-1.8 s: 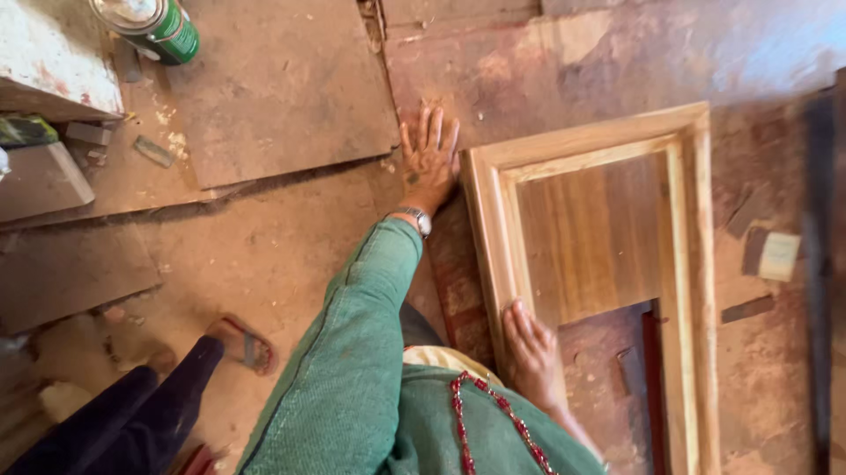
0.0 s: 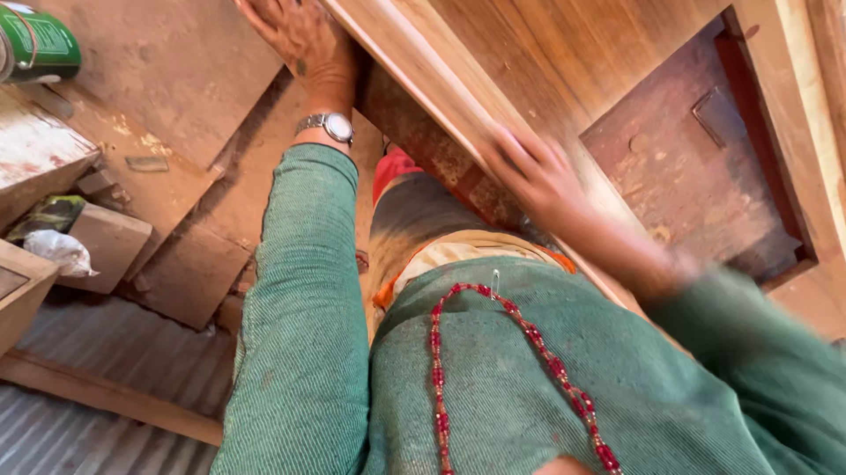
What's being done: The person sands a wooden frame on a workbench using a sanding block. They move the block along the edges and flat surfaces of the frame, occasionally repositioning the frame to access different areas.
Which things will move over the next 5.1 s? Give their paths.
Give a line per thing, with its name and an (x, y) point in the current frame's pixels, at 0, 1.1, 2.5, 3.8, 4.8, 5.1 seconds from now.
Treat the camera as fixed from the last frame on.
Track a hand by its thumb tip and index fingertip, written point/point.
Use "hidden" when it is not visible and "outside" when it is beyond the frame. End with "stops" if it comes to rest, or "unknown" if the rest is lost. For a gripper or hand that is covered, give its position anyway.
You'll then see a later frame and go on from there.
dark brown sanding block: (516, 161) (564, 228) outside outside outside outside
long wooden panel frame: (621, 119) (621, 119) (621, 119) (655, 108) (653, 88) (652, 83)
right hand: (500, 178)/(482, 144) (563, 219)/(544, 189) (537, 40)/outside (587, 113)/(620, 105) stops

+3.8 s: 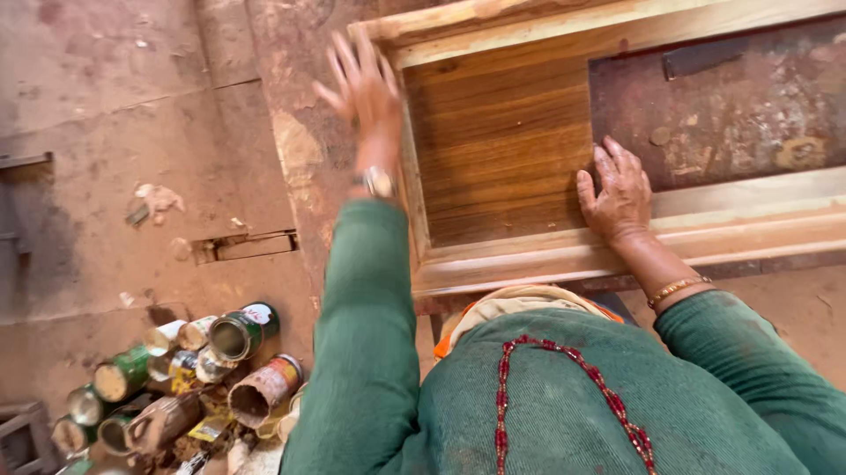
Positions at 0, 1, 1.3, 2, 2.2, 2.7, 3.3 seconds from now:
dark brown sanding block: (370, 77) (362, 76) (399, 240) (378, 189) (346, 46) (346, 50) (347, 33)
long wooden panel frame: (608, 145) (590, 143) (584, 143) (578, 142) (584, 147) (586, 144) (593, 135)
left hand: (385, 70)/(358, 34) (378, 72)/(353, 34) (409, 216)/(391, 189) (389, 155)/(344, 135) (359, 38)/(314, 25) (351, 31)/(316, 23) (354, 10)/(314, 6)

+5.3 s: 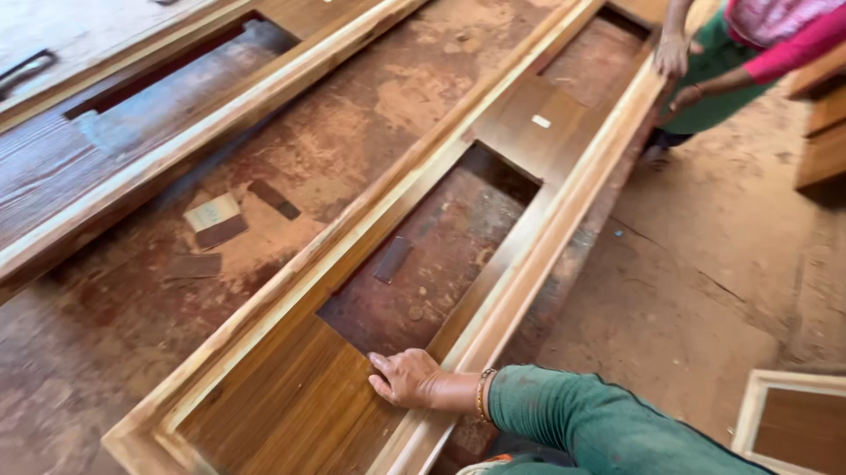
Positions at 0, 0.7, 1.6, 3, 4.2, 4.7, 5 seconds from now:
dark brown sanding block: hidden outside (141, 449) outside outside (183, 464) outside
long wooden panel frame: (430, 237) (370, 320) (372, 341) (397, 290) (401, 278) (394, 313) (397, 345)
left hand: (171, 425)/(110, 450) outside (152, 445)/(114, 460) (202, 457)/(141, 474) (168, 449)/outside (177, 431)/(128, 442) outside
right hand: (373, 370)/(377, 343) (377, 364)/(376, 342) (386, 364)/(385, 341) (376, 359)/(380, 336) (365, 362)/(370, 342) (393, 373)/(397, 351) (411, 386)/(407, 362)

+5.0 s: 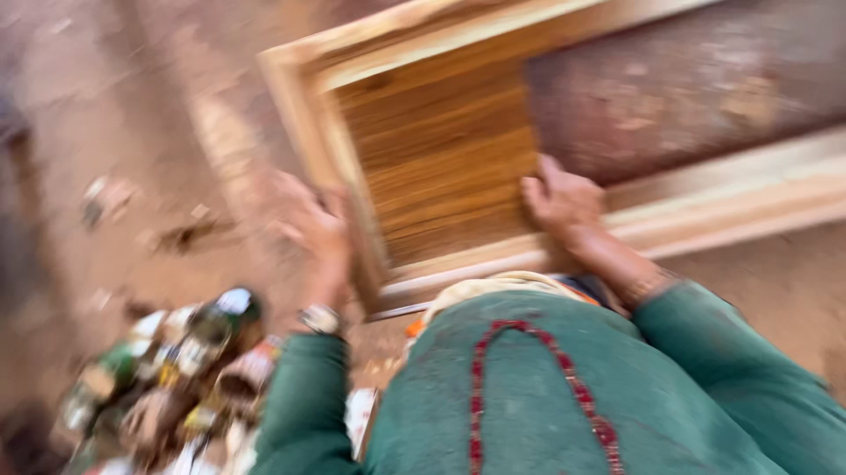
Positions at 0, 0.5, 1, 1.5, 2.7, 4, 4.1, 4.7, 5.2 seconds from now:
dark brown sanding block: (321, 208) (299, 145) (277, 88) (302, 114) (280, 94) (279, 72) (307, 142) (337, 214) (315, 155)
long wooden panel frame: (549, 132) (553, 128) (547, 140) (541, 155) (529, 146) (540, 111) (535, 114) (524, 146) (523, 134)
left hand: (337, 177)/(285, 162) (311, 124)/(258, 107) (286, 69)/(236, 57) (318, 104)/(270, 79) (282, 68)/(264, 66) (297, 66)/(257, 59) (323, 127)/(265, 113) (357, 188)/(286, 165) unknown
right hand: (528, 181)/(541, 156) (531, 188)/(544, 162) (536, 184)/(550, 160) (532, 179)/(548, 156) (535, 173)/(551, 157) (532, 169)/(546, 153) (530, 170)/(544, 159) (533, 172)/(545, 160) (538, 159)/(553, 151)

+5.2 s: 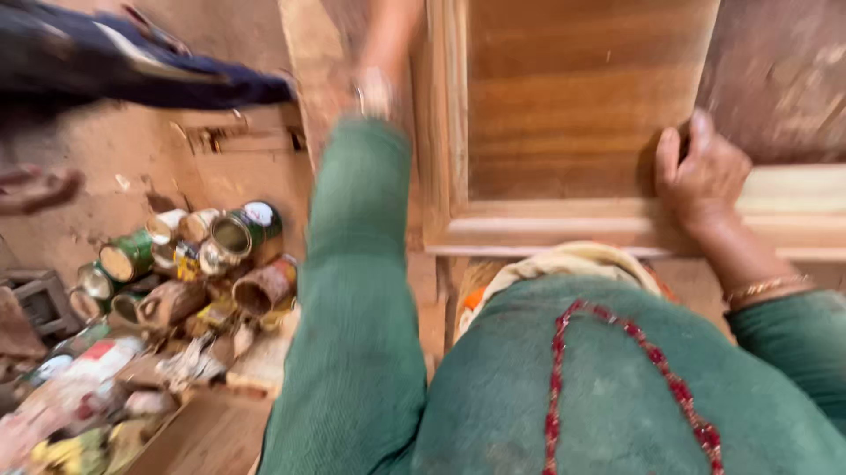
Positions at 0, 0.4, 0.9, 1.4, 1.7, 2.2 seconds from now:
dark brown sanding block: (419, 85) (409, 27) (428, 122) (437, 207) (419, 26) (650, 138)
long wooden panel frame: (648, 112) (649, 114) (666, 101) (656, 113) (692, 115) outside
right hand: (669, 147)/(687, 141) (656, 156)/(678, 144) (653, 151)/(676, 134) (652, 146)/(671, 135) (651, 141)/(667, 133) (689, 61)/(655, 82)

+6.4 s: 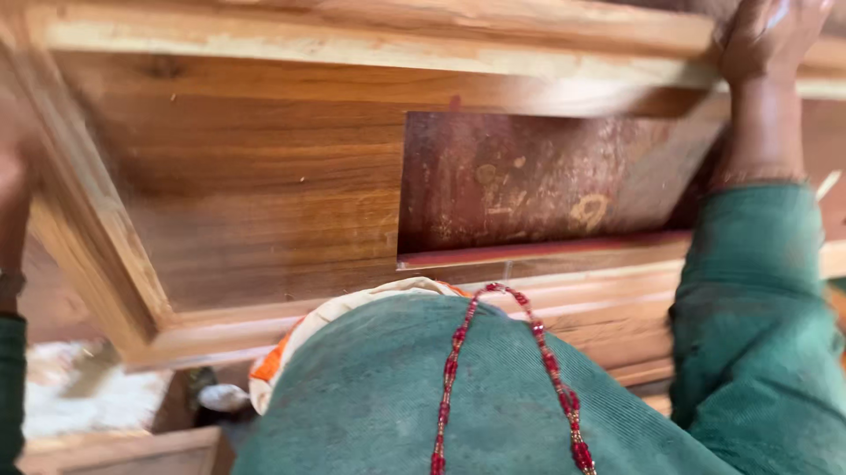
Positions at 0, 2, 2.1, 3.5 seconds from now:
long wooden panel frame: hidden (423, 184) (458, 195) (327, 143)

